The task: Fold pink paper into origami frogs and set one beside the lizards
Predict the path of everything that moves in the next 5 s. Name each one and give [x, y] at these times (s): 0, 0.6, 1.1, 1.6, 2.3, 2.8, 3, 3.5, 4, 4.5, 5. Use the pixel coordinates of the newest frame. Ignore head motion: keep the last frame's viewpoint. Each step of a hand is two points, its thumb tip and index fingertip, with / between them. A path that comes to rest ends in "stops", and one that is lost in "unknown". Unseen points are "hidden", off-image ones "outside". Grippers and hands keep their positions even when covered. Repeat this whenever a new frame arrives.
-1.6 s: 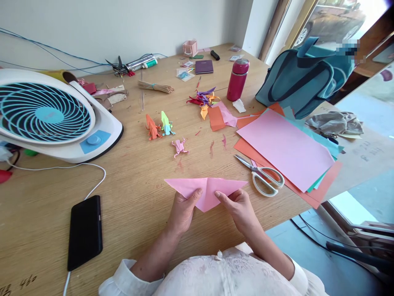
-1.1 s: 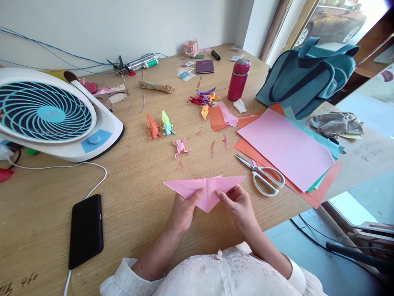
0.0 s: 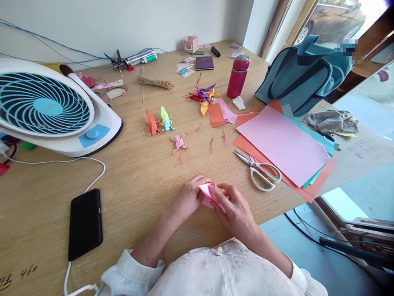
folded pink paper triangle: [208, 192] [207, 205] [211, 203] [212, 204] [212, 206] [212, 205] [211, 207] [209, 206] [217, 199] [221, 197] [220, 196]
left hand: [209, 189]/[215, 186] [201, 198]/[206, 195] [216, 216]/[208, 195] [216, 205]/[206, 192] [213, 204]/[212, 195] [214, 200]/[211, 196] [214, 199]/[209, 198] [206, 199]/[206, 194] [205, 189]/[203, 191] [201, 188]/[201, 190] [201, 188]/[201, 191]
right hand: [216, 201]/[209, 188] [211, 205]/[201, 190] [214, 189]/[207, 184] [211, 192]/[214, 192] [221, 193]/[218, 195] [216, 203]/[218, 199] [211, 202]/[214, 200] [207, 198]/[216, 198] [220, 193]/[228, 197] [227, 193]/[227, 198] [231, 193]/[228, 200]

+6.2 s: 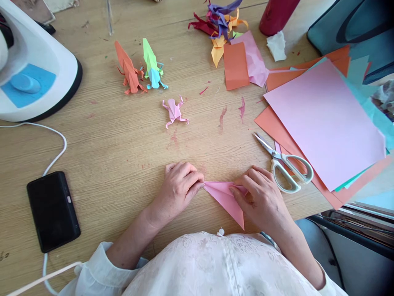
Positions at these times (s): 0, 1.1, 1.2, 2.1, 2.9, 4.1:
left hand: [203, 182]/[202, 184] [200, 179]/[200, 182] [200, 179]/[200, 182] [206, 204]/[222, 191] [211, 208]/[225, 193] [227, 229]/[225, 191]
right hand: [235, 185]/[238, 192] [235, 184]/[237, 189] [236, 183]/[237, 188] [236, 183]/[236, 188] [240, 182]/[237, 187] [246, 183]/[238, 184]

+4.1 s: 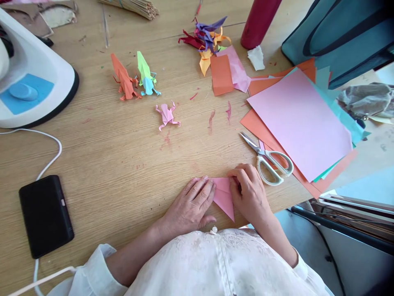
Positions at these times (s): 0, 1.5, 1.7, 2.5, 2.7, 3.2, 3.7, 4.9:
right hand: [235, 178]/[228, 179] [231, 209]/[225, 190] [236, 211]/[228, 193] [245, 196]/[237, 190] [246, 201]/[247, 200] [241, 191]/[248, 196] [247, 196]/[238, 194] [237, 212]/[230, 197]

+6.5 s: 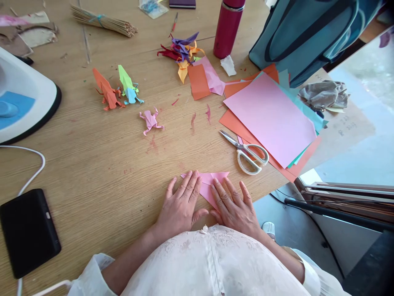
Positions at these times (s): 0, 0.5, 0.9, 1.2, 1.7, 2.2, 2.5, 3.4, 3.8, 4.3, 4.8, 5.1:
folded pink paper triangle: [208, 185] [213, 190] [221, 201] [217, 207] [213, 206] [215, 205] [218, 208] [218, 208] [218, 211] stops
left hand: [208, 207]/[202, 179] [202, 185]/[201, 182] [217, 201]/[218, 202] [228, 200]/[220, 204] [225, 195]/[215, 198] [227, 199]/[218, 200] [228, 198]/[223, 199] [228, 199]/[222, 202] [229, 199]/[222, 203] [231, 199]/[222, 200] [225, 195]/[222, 200] [225, 196]/[223, 201]
right hand: [210, 208]/[210, 188] [227, 208]/[225, 188] [225, 201]/[222, 201] [216, 206]/[214, 206] [221, 200]/[223, 204] [225, 198]/[226, 202] stops

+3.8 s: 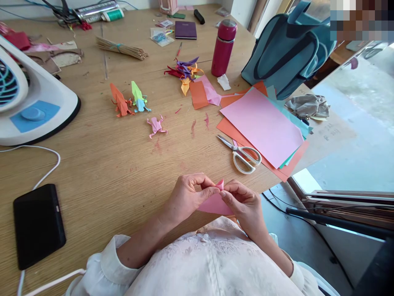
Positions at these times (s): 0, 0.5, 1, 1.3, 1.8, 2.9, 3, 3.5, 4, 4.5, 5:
left hand: [224, 189]/[218, 194] [225, 188]/[218, 192] [221, 186]/[218, 192] [221, 187]/[219, 192] [218, 189]/[214, 183] [219, 194]/[216, 187] [219, 194]/[216, 187] [220, 195]/[218, 187] [222, 196]/[218, 190] [220, 193]/[218, 184] [217, 185]/[214, 176]
right hand: [221, 191]/[221, 195] [220, 190]/[220, 197] [221, 191]/[220, 195] [222, 190]/[221, 195] [222, 190]/[221, 193] [223, 191]/[223, 196] [223, 191]/[224, 196] [224, 191]/[224, 196] [226, 190]/[227, 196] [225, 185]/[227, 192] [215, 195]/[220, 204]

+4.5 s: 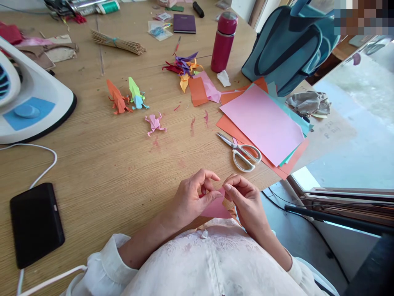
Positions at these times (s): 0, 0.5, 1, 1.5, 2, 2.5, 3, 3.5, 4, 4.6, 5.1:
folded pink paper triangle: [216, 206] [210, 202] [204, 208] [210, 197] [212, 191] [212, 190] [204, 197] [208, 185] [207, 175] [206, 192] [209, 195]
left hand: [220, 192]/[217, 182] [216, 183]/[213, 175] [216, 181]/[211, 188] [213, 174]/[214, 178] [216, 185]/[214, 187] [217, 187]/[212, 189] [212, 174]/[221, 180] [191, 160]/[214, 172] [205, 171]/[203, 170] [215, 186]/[214, 175] [213, 193]/[206, 190]
right hand: [225, 184]/[226, 191] [214, 194]/[219, 203] [209, 199]/[216, 206] [215, 189]/[221, 198] [215, 189]/[217, 196] [217, 188]/[216, 195] [216, 185]/[215, 198] [220, 179]/[218, 189] [213, 183]/[207, 184] [217, 188]/[211, 182] [212, 186]/[211, 191]

